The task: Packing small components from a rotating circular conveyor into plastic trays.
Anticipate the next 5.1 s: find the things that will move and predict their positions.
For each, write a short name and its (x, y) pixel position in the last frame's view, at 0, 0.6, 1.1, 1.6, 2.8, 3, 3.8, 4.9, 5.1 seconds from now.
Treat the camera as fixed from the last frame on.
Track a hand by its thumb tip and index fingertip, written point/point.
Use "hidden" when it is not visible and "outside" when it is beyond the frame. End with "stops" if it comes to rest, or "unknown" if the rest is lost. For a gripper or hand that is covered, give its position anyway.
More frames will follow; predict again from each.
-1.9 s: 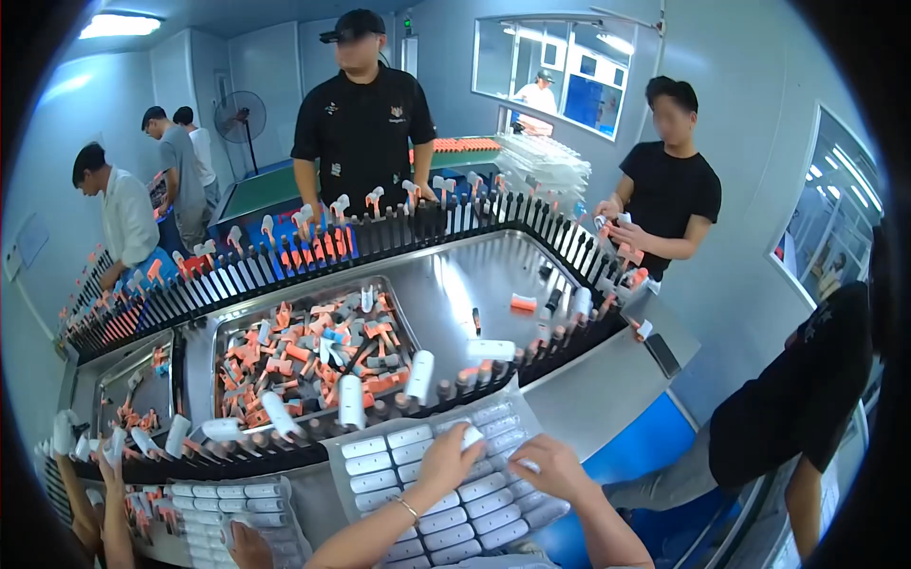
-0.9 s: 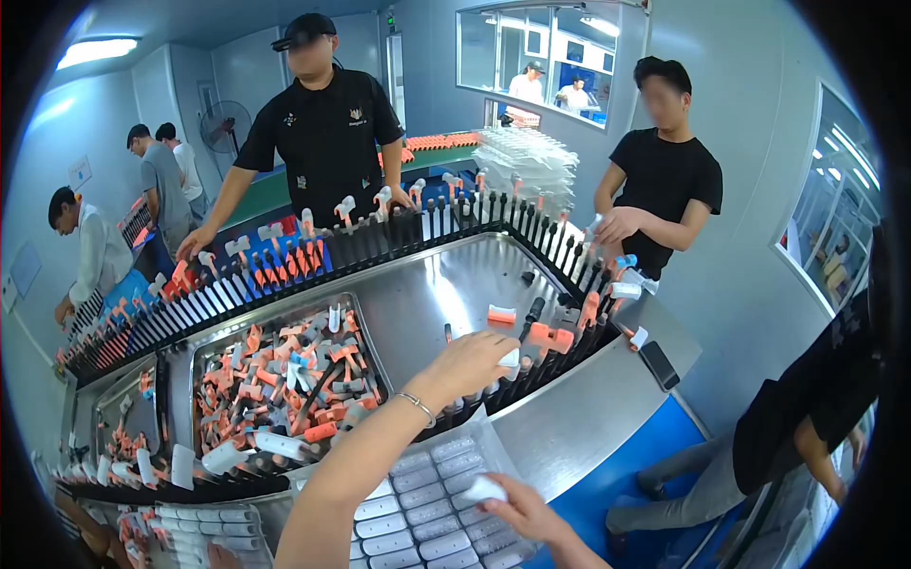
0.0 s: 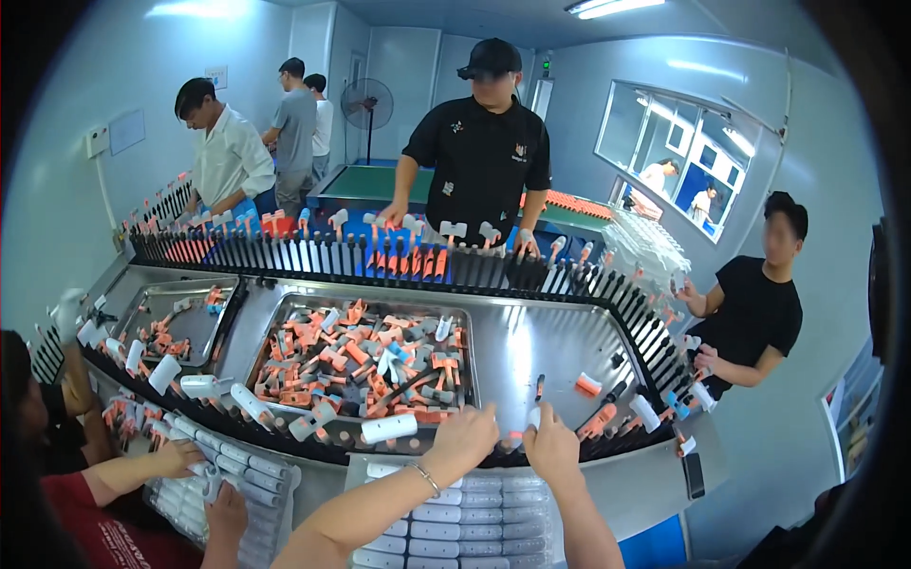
white plastic shell: hidden (488, 553) (477, 556) (518, 406) hidden hidden hidden hidden hidden
white plastic shell: hidden (446, 469) (444, 469) (457, 470) (579, 421) (575, 398) (467, 415) hidden hidden
white plastic shell: hidden outside outside outside (488, 563) (506, 551) (602, 407) hidden hidden
white plastic shell: hidden hidden hidden hidden hidden hidden hidden (497, 469) (464, 421)
left hand: (496, 424)/(484, 415) (442, 494)/(442, 488) (448, 478)/(446, 463) (459, 479)/(455, 464) (590, 431)/(569, 417) (585, 408)/(561, 401) (473, 444)/(466, 422) (503, 481)/(487, 458) (475, 431)/(454, 416)
right hand: (532, 428)/(544, 404) (496, 511)/(499, 507) (484, 563)/(487, 549) (514, 425)/(529, 420) outside/(499, 559) (509, 562)/(514, 541) (599, 406)/(613, 402) (528, 568)/(531, 560) outside

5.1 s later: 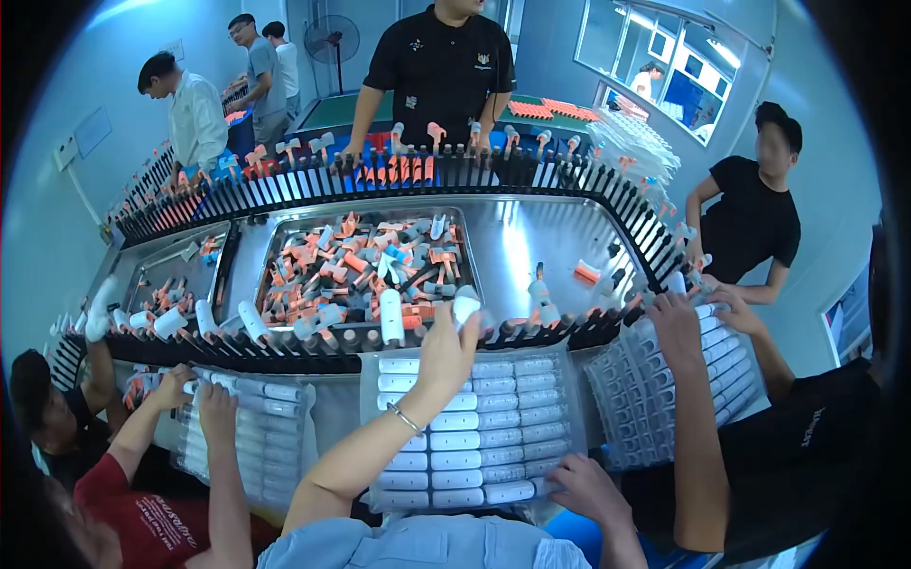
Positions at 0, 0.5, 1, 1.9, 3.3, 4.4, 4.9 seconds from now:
white plastic shell: (465, 309) (398, 296) hidden hidden hidden hidden hidden
white plastic shell: (545, 486) (576, 359) (448, 310) hidden hidden hidden hidden
white plastic shell: hidden (454, 402) (452, 402) (439, 337) (472, 293) hidden hidden
white plastic shell: hidden (455, 420) (455, 420) (455, 420) (598, 324) hidden hidden
white plastic shell: hidden (457, 433) (457, 433) (457, 433) (457, 433) (477, 402) (547, 293)
left hand: (478, 316)/(454, 305) (407, 307)/(383, 297) (438, 395)/(437, 386) (449, 347)/(441, 333) (480, 305)/(461, 297) (478, 411)/(471, 392) (556, 301)/(537, 294)
right hand: (552, 495)/(551, 481) (566, 373)/(576, 351) (448, 322)/(440, 297) (484, 412)/(481, 404) (589, 333)/(600, 311) (518, 490)/(521, 478) (518, 495)/(514, 482)

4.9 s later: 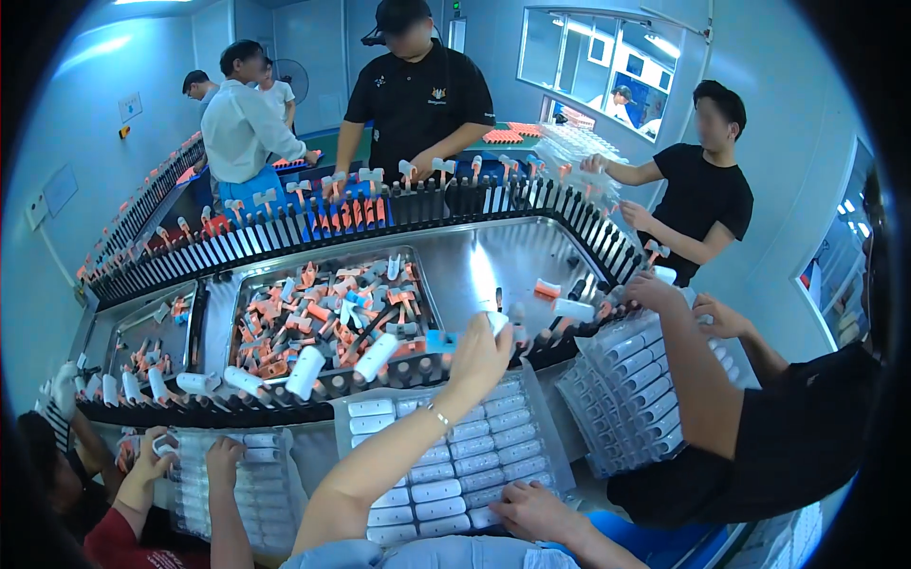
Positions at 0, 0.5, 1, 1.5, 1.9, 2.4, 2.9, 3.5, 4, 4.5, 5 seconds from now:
white plastic shell: (495, 323) (451, 316) hidden hidden hidden hidden hidden hidden hidden hidden hidden
white plastic shell: (488, 515) (557, 396) (495, 316) hidden hidden hidden hidden hidden hidden hidden hidden
white plastic shell: hidden hidden hidden (363, 407) (379, 408) (386, 409) (383, 408) (369, 407) (358, 408) (426, 395) (476, 332)
white plastic shell: hidden hidden (435, 491) (435, 491) (426, 492) (453, 448) (566, 309) (468, 333) hidden hidden hidden
white plastic shell: hidden hidden hidden hidden hidden (444, 507) (444, 507) (444, 507) (444, 507) (428, 507) (505, 418)
left hand: (510, 329)/(490, 324) (451, 328)/(442, 324) (382, 360)/(358, 333) (405, 441)/(405, 432) (388, 429)/(381, 414) (387, 418)/(377, 402) (383, 411)/(377, 398) (374, 418)/(363, 401) (366, 411)/(359, 397) (437, 405)/(428, 374) (467, 331)/(455, 329)
right hand: (504, 523)/(498, 510) (552, 415)/(565, 394) (496, 326)/(509, 303) (432, 414)/(442, 371) (436, 498)/(441, 486) (466, 448)/(464, 436) (556, 318)/(566, 296) (462, 343)/(475, 319) (405, 422)/(397, 397) (431, 516)/(433, 505) (497, 432)/(499, 413)

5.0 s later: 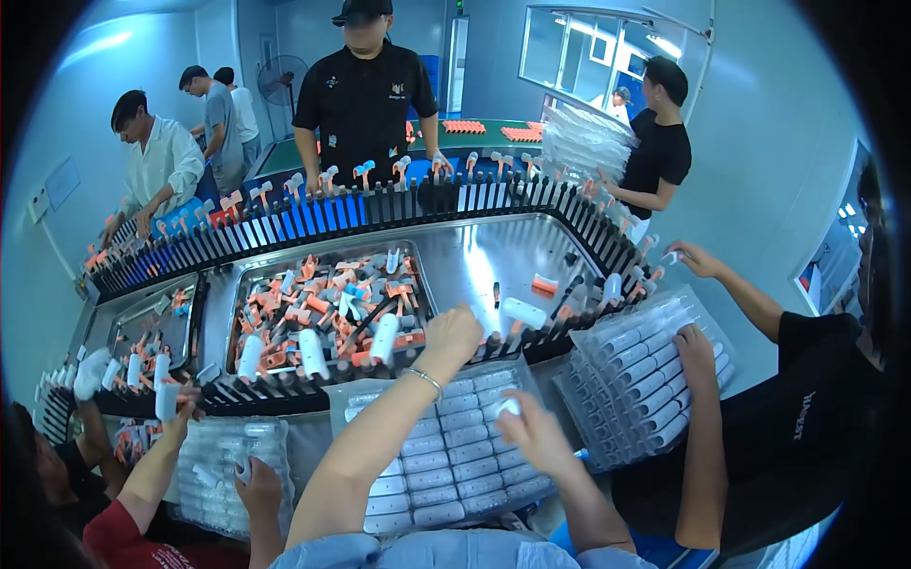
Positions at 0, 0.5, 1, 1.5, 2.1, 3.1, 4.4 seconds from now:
white plastic shell: (481, 320) (389, 329) (308, 338) hidden hidden hidden hidden
white plastic shell: (508, 408) (522, 314) (446, 316) hidden hidden hidden hidden
white plastic shell: hidden hidden (365, 410) (379, 414) (381, 400) (340, 409) (369, 348)
white plastic shell: (438, 514) (438, 514) (438, 514) (433, 518) (526, 366) hidden hidden
left hand: (472, 320)/(460, 318) (402, 338)/(382, 333) (328, 345)/(303, 332) (381, 423)/(376, 408) (384, 412)/(372, 392) (341, 408)/(347, 400) (383, 360)/(368, 342)
right hand: (502, 419)/(503, 400) (518, 330)/(511, 306) (432, 323)/(448, 299) (442, 522)/(443, 507) (514, 384)/(523, 360) (395, 412)/(397, 398) (487, 316)/(499, 293)

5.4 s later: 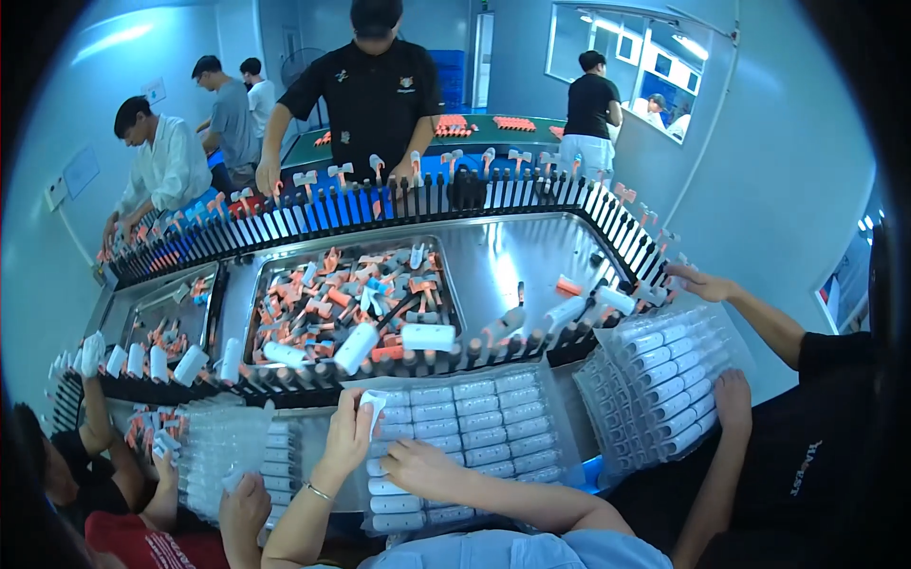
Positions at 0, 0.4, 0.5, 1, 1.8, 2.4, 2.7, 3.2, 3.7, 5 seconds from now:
white plastic shell: (372, 408) (365, 383) (368, 391) (413, 422) (385, 408) (398, 401) (454, 397) (516, 317) (454, 319) hidden
white plastic shell: (380, 467) (392, 464) (436, 441) (565, 310) hidden hidden hidden hidden hidden hidden
white plastic shell: hidden hidden (402, 484) (402, 484) (396, 484) (400, 479) (464, 437) (531, 414) (586, 319) hidden
white plastic shell: hidden hidden hidden hidden hidden hidden hidden hidden (428, 488) (405, 445)
left hand: (372, 406)/(370, 391) (374, 386)/(376, 370) (378, 393)/(381, 379) (422, 425)/(421, 415) (388, 404)/(393, 400) (406, 400)/(402, 391) (465, 404)/(460, 384) (526, 317)/(506, 318) (465, 326)/(444, 320) (410, 446)/(405, 436)
right hand: (394, 474)/(395, 467) (402, 468)/(402, 449) (444, 447)/(447, 425) (563, 312)/(571, 312) (409, 479)/(410, 466) (405, 482)/(410, 474) (469, 448)/(468, 432) (528, 418)/(525, 413) (581, 321)/(588, 313) (442, 500)/(446, 494)

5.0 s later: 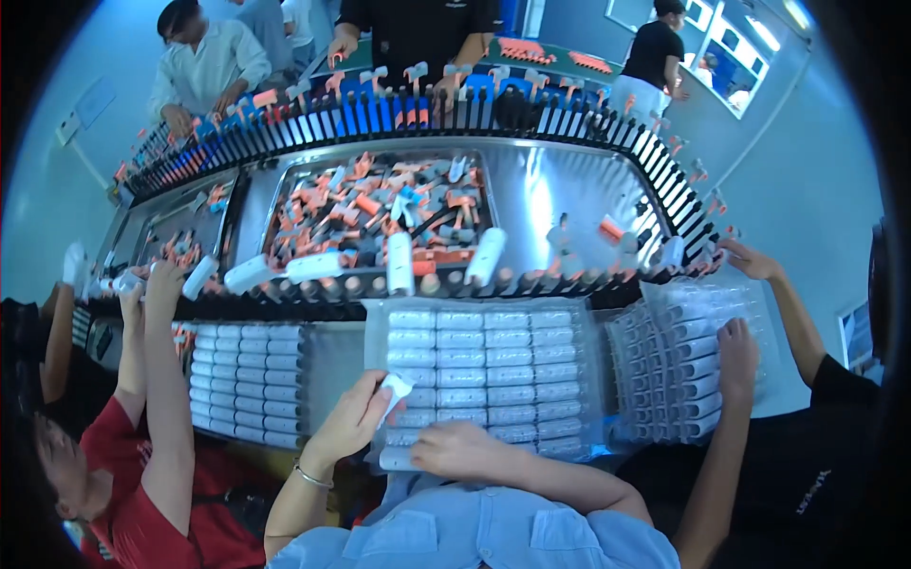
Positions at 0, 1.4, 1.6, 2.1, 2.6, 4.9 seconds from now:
clear plastic tray: (481, 384) (481, 384) (481, 384) (481, 384) (476, 382) outside
white plastic shell: (393, 391) (420, 256) (380, 255) (279, 249) hidden hidden
white plastic shell: (400, 458) (577, 300) (558, 268) (426, 243) hidden hidden
left hand: (397, 394)/(396, 380) (428, 268)/(414, 249) (391, 260)/(369, 252) (291, 250)/(266, 245) (368, 388)/(359, 375) unknown
right hand: (425, 460)/(431, 454) (571, 313)/(582, 284) (552, 279)/(571, 253) (433, 283)/(442, 228) (606, 380)/(614, 371) (493, 330)/(496, 320)

